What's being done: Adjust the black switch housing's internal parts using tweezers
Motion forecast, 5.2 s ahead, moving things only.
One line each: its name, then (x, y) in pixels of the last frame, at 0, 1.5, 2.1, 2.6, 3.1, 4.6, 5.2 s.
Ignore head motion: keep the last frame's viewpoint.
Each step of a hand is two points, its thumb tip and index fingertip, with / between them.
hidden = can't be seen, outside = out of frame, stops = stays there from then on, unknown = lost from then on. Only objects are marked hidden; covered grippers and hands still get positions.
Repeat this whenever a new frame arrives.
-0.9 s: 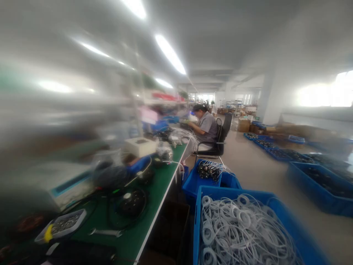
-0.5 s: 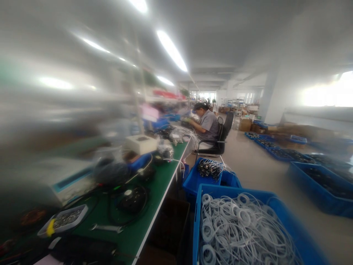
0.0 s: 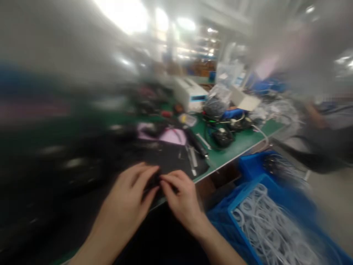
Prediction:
black switch housing: (154, 180) (143, 177) (132, 191) (136, 190) (135, 193) (130, 193) (132, 192)
flat metal wrench-like tool: (194, 157) (194, 157) (194, 157) (194, 157) (192, 157) (150, 201) (141, 201)
right hand: (160, 185)/(156, 180) (161, 183)/(157, 173) (153, 192)/(145, 182) (191, 167)/(196, 163) (194, 164)/(198, 164) (145, 203)/(141, 199) (130, 205)/(129, 201)

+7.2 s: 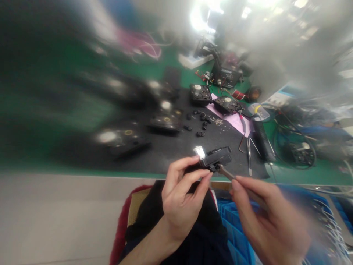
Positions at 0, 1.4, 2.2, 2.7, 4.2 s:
flat metal wrench-like tool: (240, 184) hidden (237, 176) (229, 190) (240, 185)

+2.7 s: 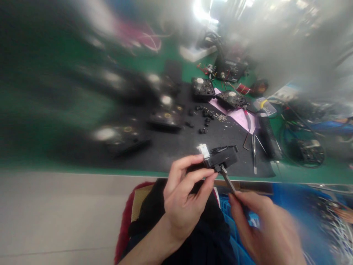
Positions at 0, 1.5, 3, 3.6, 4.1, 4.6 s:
flat metal wrench-like tool: (233, 190) (245, 185) (245, 180) (246, 187) (246, 177) (238, 187)
right hand: (236, 201)/(237, 200) (250, 195)/(248, 190) (247, 189)/(246, 185) (253, 198)/(251, 191) (250, 181)/(246, 177) (237, 194)/(236, 191)

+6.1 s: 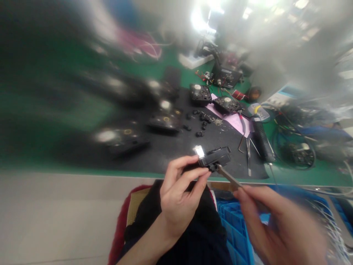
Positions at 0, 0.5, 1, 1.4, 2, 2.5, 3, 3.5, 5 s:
flat metal wrench-like tool: (237, 184) (229, 188) (240, 181) (238, 178) (236, 184) (231, 188) (242, 189) (239, 177) (229, 188)
right hand: (240, 193)/(238, 192) (232, 198)/(232, 201) (245, 187)/(242, 187) (238, 186)/(239, 185) (240, 192)/(239, 190) (234, 200)/(233, 201) (245, 202)/(244, 198) (243, 183)/(243, 179) (233, 199)/(235, 204)

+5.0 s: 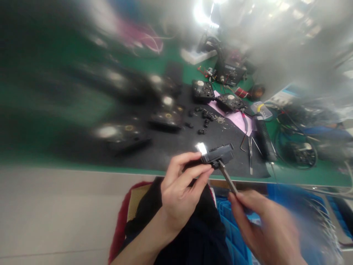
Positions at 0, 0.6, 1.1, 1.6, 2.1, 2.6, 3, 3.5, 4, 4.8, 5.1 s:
flat metal wrench-like tool: (232, 186) (241, 173) (239, 188) (244, 183) (243, 177) (244, 177) (241, 174) (233, 188) (241, 186) (242, 179) (237, 181)
left hand: (206, 169)/(210, 166) (206, 170)/(210, 168) (205, 168)/(210, 165) (206, 171)/(211, 168) (206, 171)/(211, 168) (206, 171)/(211, 167) (206, 171)/(211, 167) (206, 171)/(211, 168) (206, 171)/(209, 168) (211, 171)/(207, 155) (211, 170)/(208, 154)
right hand: (236, 198)/(238, 202) (249, 179)/(244, 178) (240, 202)/(239, 204) (256, 205)/(255, 195) (247, 183)/(247, 181) (253, 186)/(248, 182) (247, 181)/(246, 183) (234, 199)/(237, 202) (249, 199)/(248, 194) (246, 185)/(247, 183) (239, 188)/(237, 188)

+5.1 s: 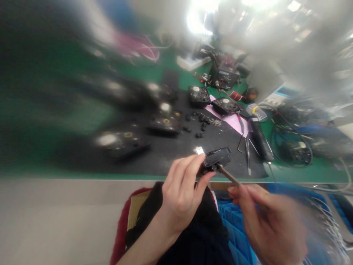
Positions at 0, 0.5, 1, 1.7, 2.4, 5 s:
black switch housing: (214, 159) (213, 160) (213, 160) (212, 161) (204, 160) (229, 125)
flat metal wrench-like tool: (235, 182) (231, 184) (231, 185) (227, 185) (256, 176) (243, 151)
right hand: (237, 188)/(235, 189) (238, 193)/(231, 198) (233, 195)/(231, 197) (235, 191)/(224, 188) (264, 184)/(265, 181) (292, 153)/(300, 149)

